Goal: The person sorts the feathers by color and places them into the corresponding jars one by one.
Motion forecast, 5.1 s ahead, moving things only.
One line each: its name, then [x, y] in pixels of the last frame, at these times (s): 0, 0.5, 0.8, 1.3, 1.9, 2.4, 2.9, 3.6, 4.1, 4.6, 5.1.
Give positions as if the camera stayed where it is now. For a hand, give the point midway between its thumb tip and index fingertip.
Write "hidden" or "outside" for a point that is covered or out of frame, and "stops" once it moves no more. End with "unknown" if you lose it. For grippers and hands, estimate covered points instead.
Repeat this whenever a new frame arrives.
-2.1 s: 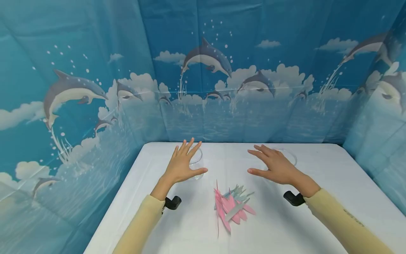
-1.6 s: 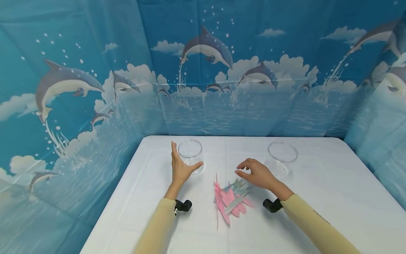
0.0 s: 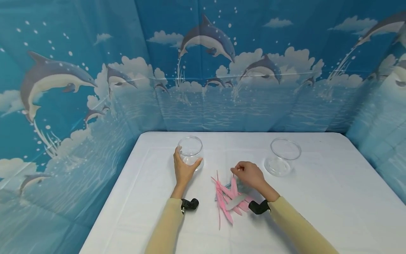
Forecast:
pink feather: [234, 186] [234, 170] [221, 152] [203, 141] [192, 159] [192, 159] [192, 159] [192, 159] [192, 159] hidden hidden
pink feather: [225, 189] [225, 189] [225, 189] [225, 189] [225, 189] [219, 188] [220, 189] [211, 162] [199, 141] [190, 152] [194, 154]
right hand: [240, 172] [244, 155] [235, 139] [218, 131] [214, 144] [217, 183] [217, 187] [214, 151] [210, 128] [202, 141] [223, 152]

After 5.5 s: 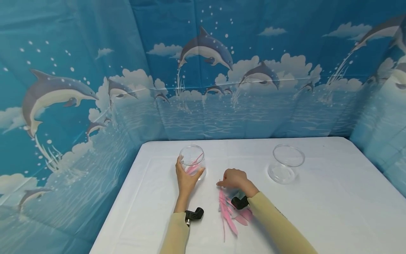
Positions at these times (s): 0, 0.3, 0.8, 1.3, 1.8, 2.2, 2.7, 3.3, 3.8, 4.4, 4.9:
pink feather: [227, 213] [227, 213] [228, 212] [226, 209] [218, 171] [208, 152] [196, 146] [194, 164] hidden hidden hidden
pink feather: hidden hidden hidden hidden hidden hidden hidden hidden [232, 203] [232, 202] [232, 186]
right hand: [228, 185] [226, 187] [225, 189] [224, 181] [224, 153] [221, 134] [206, 133] [212, 149] [229, 187] [230, 194] [231, 172]

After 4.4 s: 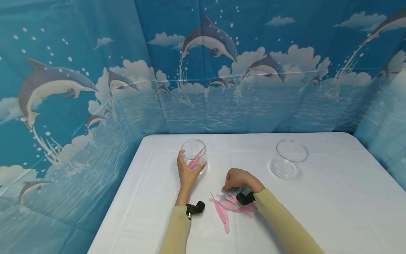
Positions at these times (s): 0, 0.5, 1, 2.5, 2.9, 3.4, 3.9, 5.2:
pink feather: [233, 198] [234, 182] [234, 166] [195, 159] [195, 159] hidden hidden hidden
pink feather: hidden hidden hidden [245, 178] [245, 178] [245, 178] [244, 178] [198, 150]
right hand: [232, 190] [234, 168] [242, 147] [212, 136] [238, 149] [265, 178] [269, 182] [223, 144]

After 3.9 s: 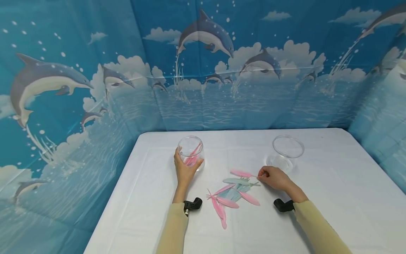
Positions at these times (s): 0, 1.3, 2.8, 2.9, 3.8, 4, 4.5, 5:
pink feather: [242, 174] [196, 147] [193, 154] hidden hidden hidden hidden hidden
pink feather: [249, 198] [249, 198] [244, 200] [243, 199] [224, 168] [212, 148] [196, 147] [193, 155]
right hand: [265, 177] [221, 140] [240, 192] [239, 192] [231, 154] [227, 137] [209, 134] [215, 156]

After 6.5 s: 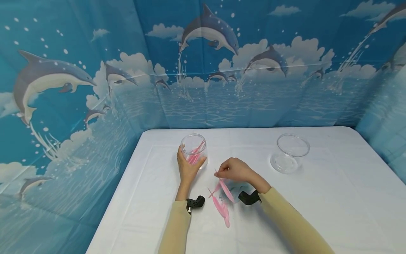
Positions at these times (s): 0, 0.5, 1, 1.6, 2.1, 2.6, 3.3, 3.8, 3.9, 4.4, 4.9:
pink feather: [226, 189] [210, 149] [200, 144] [195, 154] hidden hidden hidden hidden hidden hidden hidden
pink feather: [218, 188] [218, 188] [218, 188] [218, 188] [218, 188] [216, 189] [217, 187] [218, 159] [214, 152] [201, 144] [195, 153]
right hand: [224, 177] [221, 137] [212, 133] [216, 157] [219, 195] [220, 197] [220, 193] [217, 150] [219, 141] [212, 131] [214, 147]

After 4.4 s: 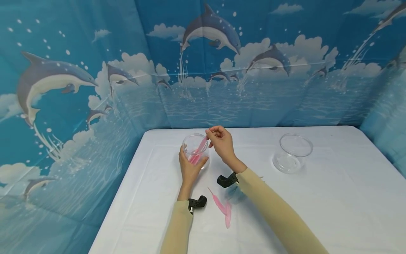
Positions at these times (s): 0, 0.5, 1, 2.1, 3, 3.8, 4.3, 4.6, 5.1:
pink feather: [202, 144] [197, 153] hidden hidden hidden hidden hidden hidden hidden
pink feather: [219, 203] [219, 203] [219, 203] [221, 195] [212, 169] [199, 151] [198, 154] hidden hidden
pink feather: [228, 214] [228, 214] [228, 214] [228, 214] [228, 214] [228, 214] [228, 214] [228, 214] [227, 202]
right hand: [213, 131] [216, 148] [218, 189] [216, 190] [215, 156] [210, 135] [233, 155] [240, 182] [242, 190]

